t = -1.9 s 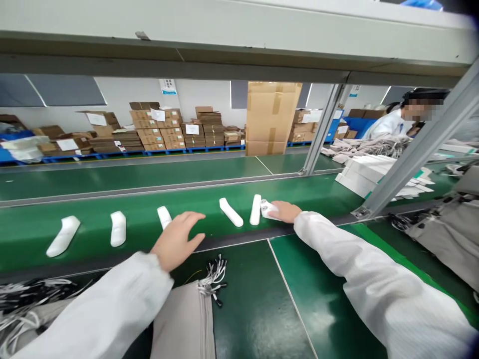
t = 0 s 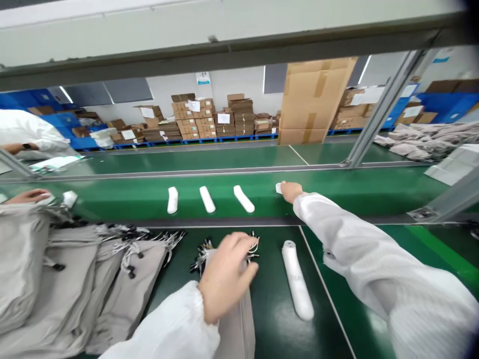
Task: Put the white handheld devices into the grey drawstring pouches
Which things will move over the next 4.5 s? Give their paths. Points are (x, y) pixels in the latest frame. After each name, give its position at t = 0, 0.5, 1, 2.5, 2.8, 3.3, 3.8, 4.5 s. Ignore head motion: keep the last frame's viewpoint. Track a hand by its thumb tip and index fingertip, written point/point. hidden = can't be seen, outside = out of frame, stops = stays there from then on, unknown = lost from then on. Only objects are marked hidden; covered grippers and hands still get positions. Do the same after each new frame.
white handheld device: (252, 202) (236, 211) (222, 222) hidden hidden hidden hidden hidden
white handheld device: (244, 198) hidden hidden (280, 193) (259, 195) hidden hidden hidden
white handheld device: (207, 198) (207, 198) (207, 198) (207, 198) (207, 198) (207, 198) (207, 198) (257, 194)
grey drawstring pouch: (236, 324) (220, 312) (212, 316) (306, 193) stops
grey drawstring pouch: hidden hidden hidden (220, 312) (217, 312) (195, 323) (279, 204) (305, 206)
grey drawstring pouch: hidden hidden hidden hidden hidden (229, 322) (228, 307) (220, 307)
left hand: (251, 264)/(260, 246) (210, 258)/(212, 260) (219, 261)/(215, 264) (210, 258)/(214, 261) (210, 260)/(209, 270) (202, 243)/(193, 246) (210, 256)/(214, 250) (207, 253)/(215, 261)

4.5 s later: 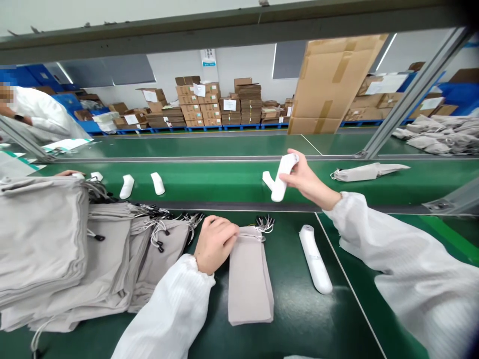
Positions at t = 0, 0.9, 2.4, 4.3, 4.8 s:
white handheld device: (283, 177) (243, 207) hidden hidden hidden
white handheld device: (268, 181) (268, 181) (255, 195) hidden hidden
grey drawstring pouch: (249, 276) (245, 266) (440, 167) stops
grey drawstring pouch: hidden (265, 309) (255, 278) (375, 179) (375, 179)
left hand: (232, 231)/(239, 238) (240, 223)/(235, 226) (248, 235)/(241, 237) (254, 254)/(256, 248) unknown
right hand: (281, 177)/(287, 152) (248, 205)/(243, 200) (256, 187)/(259, 166) outside outside

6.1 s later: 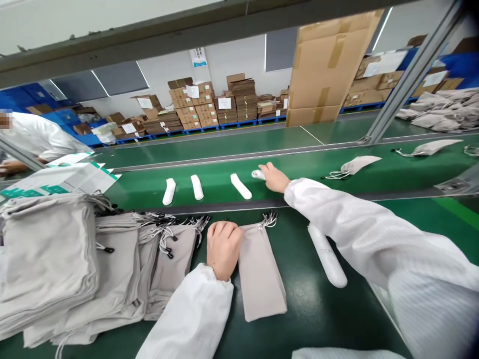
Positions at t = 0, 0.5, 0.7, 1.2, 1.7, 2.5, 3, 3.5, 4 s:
white handheld device: (259, 175) (258, 194) (253, 202) hidden hidden hidden hidden hidden hidden
white handheld device: (241, 185) (241, 185) (241, 185) (241, 185) (273, 181) hidden hidden hidden hidden
white handheld device: (197, 186) (197, 186) (197, 186) (197, 186) (197, 186) (197, 186) (197, 186) (258, 175) (253, 177)
grey drawstring pouch: (261, 272) (263, 277) (262, 280) (267, 234) (381, 148) stops
grey drawstring pouch: hidden hidden hidden (283, 280) (268, 259) (244, 254) (296, 186) (318, 165) (318, 165)
grey drawstring pouch: hidden hidden hidden hidden hidden (271, 267) (271, 267) (266, 248) (261, 251)
left hand: (239, 232)/(242, 237) (242, 234)/(243, 241) (249, 233)/(243, 238) (228, 215)/(223, 212) (241, 228)/(245, 229) (241, 213)/(235, 216) (244, 215)/(240, 210) (237, 225)/(241, 220) (236, 219)/(238, 222)
right hand: (268, 181)/(259, 168) (254, 189)/(259, 166) (248, 204)/(252, 176) (291, 176)/(296, 177) (274, 181)/(271, 166) (245, 206)/(240, 209) (314, 136)/(329, 127) (260, 184)/(259, 173) (247, 179)/(254, 148)

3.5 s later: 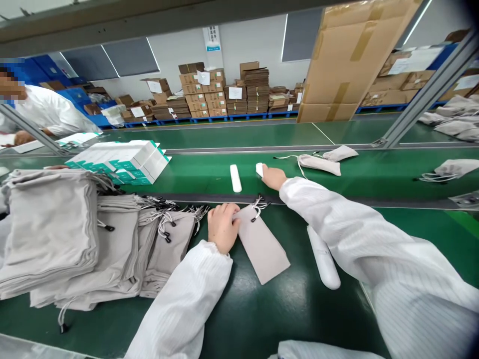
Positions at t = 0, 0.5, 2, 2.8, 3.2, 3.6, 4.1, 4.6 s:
white handheld device: (324, 258) (324, 258) (324, 258) (324, 258) (324, 258) (324, 258) (324, 258) (313, 245)
white handheld device: (236, 177) (236, 177) (236, 177) (277, 173) (263, 175) hidden hidden hidden
grey drawstring pouch: (262, 243) (256, 246) (259, 226) (336, 161) stops
grey drawstring pouch: hidden hidden hidden (256, 231) (257, 242) (244, 261) (318, 167) (325, 167)
grey drawstring pouch: hidden hidden hidden hidden hidden (265, 257) (268, 235) (259, 245)
left hand: (235, 218)/(240, 214) (235, 212)/(236, 215) (227, 189)/(224, 192) (234, 207)/(237, 208) (242, 209)/(243, 212) (243, 204)/(237, 206) (245, 210)/(243, 206) (244, 213)/(246, 219)
right hand: (263, 180)/(262, 168) (250, 172)/(260, 141) (300, 168)/(305, 170) (285, 178)/(279, 162) (265, 163)/(270, 144) (251, 201)/(252, 211) (320, 132)/(321, 110) (312, 242)/(313, 239)

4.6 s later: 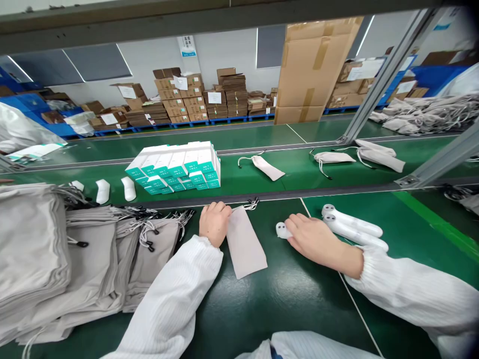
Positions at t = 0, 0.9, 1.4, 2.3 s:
white handheld device: (356, 234) (356, 234) (356, 234) (314, 215)
grey drawstring pouch: (245, 242) (244, 249) (306, 166) (314, 155)
left hand: (228, 213)/(231, 219) (227, 207)/(218, 209) (229, 203)/(228, 203) (229, 202)/(233, 203)
right hand: (291, 233)/(292, 230) (267, 205)/(269, 207) (312, 156)/(313, 128) (308, 219)/(303, 208)

